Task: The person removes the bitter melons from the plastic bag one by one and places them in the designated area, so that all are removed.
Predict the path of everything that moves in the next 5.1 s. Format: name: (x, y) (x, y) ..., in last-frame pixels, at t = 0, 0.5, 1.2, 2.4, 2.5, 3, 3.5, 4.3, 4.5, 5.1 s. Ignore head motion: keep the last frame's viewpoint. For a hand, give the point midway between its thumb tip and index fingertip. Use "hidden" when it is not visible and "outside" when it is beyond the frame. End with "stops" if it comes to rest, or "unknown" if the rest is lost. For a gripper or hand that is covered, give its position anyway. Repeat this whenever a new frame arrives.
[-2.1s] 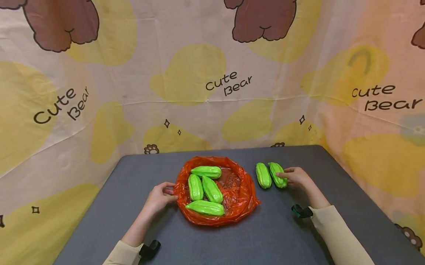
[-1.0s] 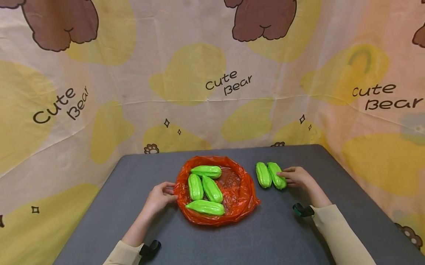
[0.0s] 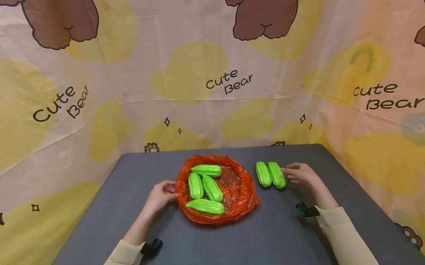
right hand: (282, 169) (279, 167) (273, 166) (250, 166) (249, 166) (239, 172) (229, 180) (214, 190) (212, 193) (208, 200)

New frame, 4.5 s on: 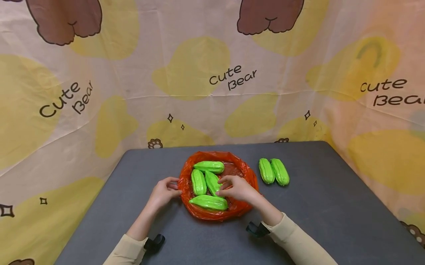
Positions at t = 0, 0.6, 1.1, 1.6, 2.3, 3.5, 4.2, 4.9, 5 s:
green bitter melon: (209, 202) (209, 202) (209, 202) (209, 203) (209, 203) (217, 195) (225, 188) (237, 180) (239, 179)
right hand: (215, 189) (211, 196) (212, 199) (211, 203) (210, 205) (219, 196) (227, 190) (239, 182) (240, 181)

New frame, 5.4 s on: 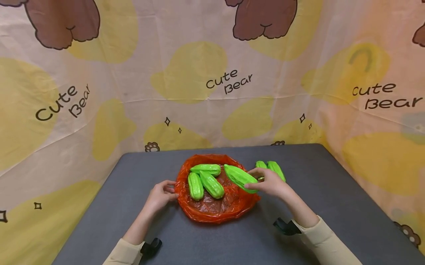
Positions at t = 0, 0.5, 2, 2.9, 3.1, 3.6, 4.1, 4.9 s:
green bitter melon: (242, 179) (251, 176) (273, 168) (283, 167) (284, 168) (288, 170) (292, 172) (294, 169)
right hand: (244, 180) (253, 178) (274, 171) (284, 171) (287, 172) (290, 174) (295, 175) (297, 172)

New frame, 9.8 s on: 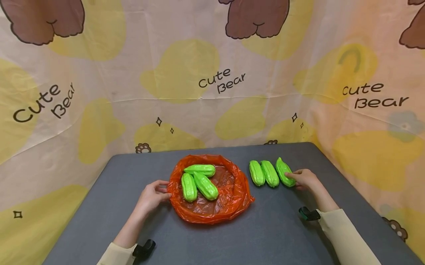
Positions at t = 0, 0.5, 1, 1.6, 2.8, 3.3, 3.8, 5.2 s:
right hand: (288, 175) (287, 175) (288, 175) (287, 176) (280, 161) (268, 160) (259, 159) (231, 160)

